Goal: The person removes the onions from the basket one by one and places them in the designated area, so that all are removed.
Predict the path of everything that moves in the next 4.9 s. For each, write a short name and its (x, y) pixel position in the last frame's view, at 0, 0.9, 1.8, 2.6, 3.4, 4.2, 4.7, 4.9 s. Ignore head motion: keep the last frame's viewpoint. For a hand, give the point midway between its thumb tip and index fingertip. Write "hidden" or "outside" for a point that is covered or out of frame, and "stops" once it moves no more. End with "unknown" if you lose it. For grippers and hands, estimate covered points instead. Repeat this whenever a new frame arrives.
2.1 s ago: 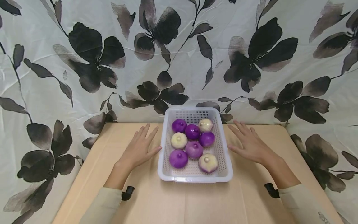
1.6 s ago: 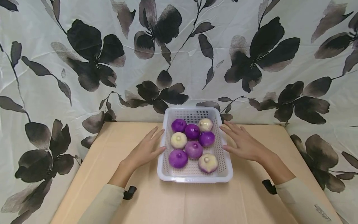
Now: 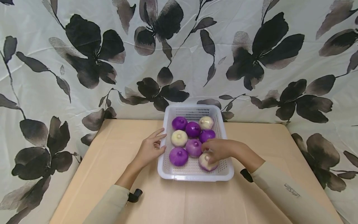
cream and purple onion: (208, 162) (208, 165) (208, 154) (228, 141) (242, 126) (234, 129) stops
right hand: (206, 159) (207, 167) (206, 156) (227, 141) (241, 124) (235, 126) stops

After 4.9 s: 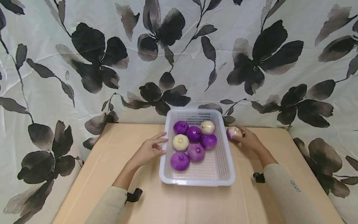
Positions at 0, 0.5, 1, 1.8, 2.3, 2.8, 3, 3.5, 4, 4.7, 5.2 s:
right hand: (235, 131) (235, 130) (235, 130) (238, 122) (224, 124) (203, 138) (197, 143) (192, 149) (193, 153) (193, 160) (196, 156)

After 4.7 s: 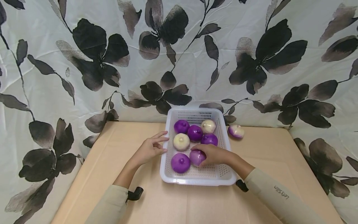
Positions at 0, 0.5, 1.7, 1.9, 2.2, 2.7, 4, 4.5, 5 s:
pale purple onion: (197, 158) (201, 155) (244, 127) (251, 126) (256, 126) (262, 128) (257, 133) stops
right hand: (194, 159) (196, 155) (242, 127) (248, 125) (252, 124) (259, 126) (257, 130) (259, 130) (261, 128)

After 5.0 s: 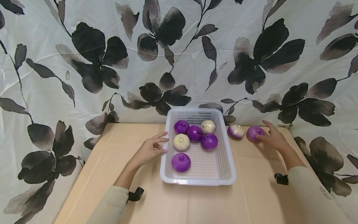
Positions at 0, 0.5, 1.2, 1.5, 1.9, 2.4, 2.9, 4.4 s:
bright purple onion: (181, 162) (181, 162) (181, 162) (181, 162) (181, 162) (181, 162) (180, 164) (200, 149)
right hand: (261, 127) (252, 121) (216, 131) (202, 140) (186, 152) (179, 159) (178, 164) (194, 152)

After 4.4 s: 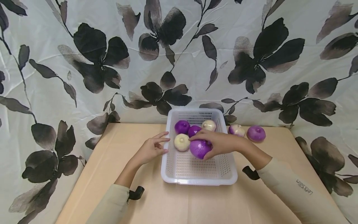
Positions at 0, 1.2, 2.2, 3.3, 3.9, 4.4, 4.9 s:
bright purple onion: (201, 148) (261, 129) (282, 128) (277, 134) stops
right hand: (195, 152) (260, 127) (285, 126) (280, 131) (281, 130) (286, 127) (282, 119)

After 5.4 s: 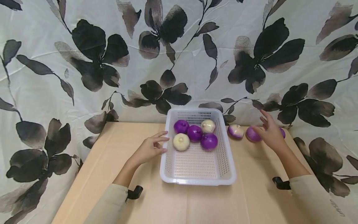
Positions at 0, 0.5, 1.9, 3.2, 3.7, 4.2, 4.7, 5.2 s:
deep purple onion: (209, 141) (209, 141) (206, 143) (202, 147) (213, 137) (231, 129) (244, 134) (243, 141)
right hand: (257, 117) (229, 120) (200, 140) (199, 147) (210, 137) (229, 128) (244, 133) (242, 140)

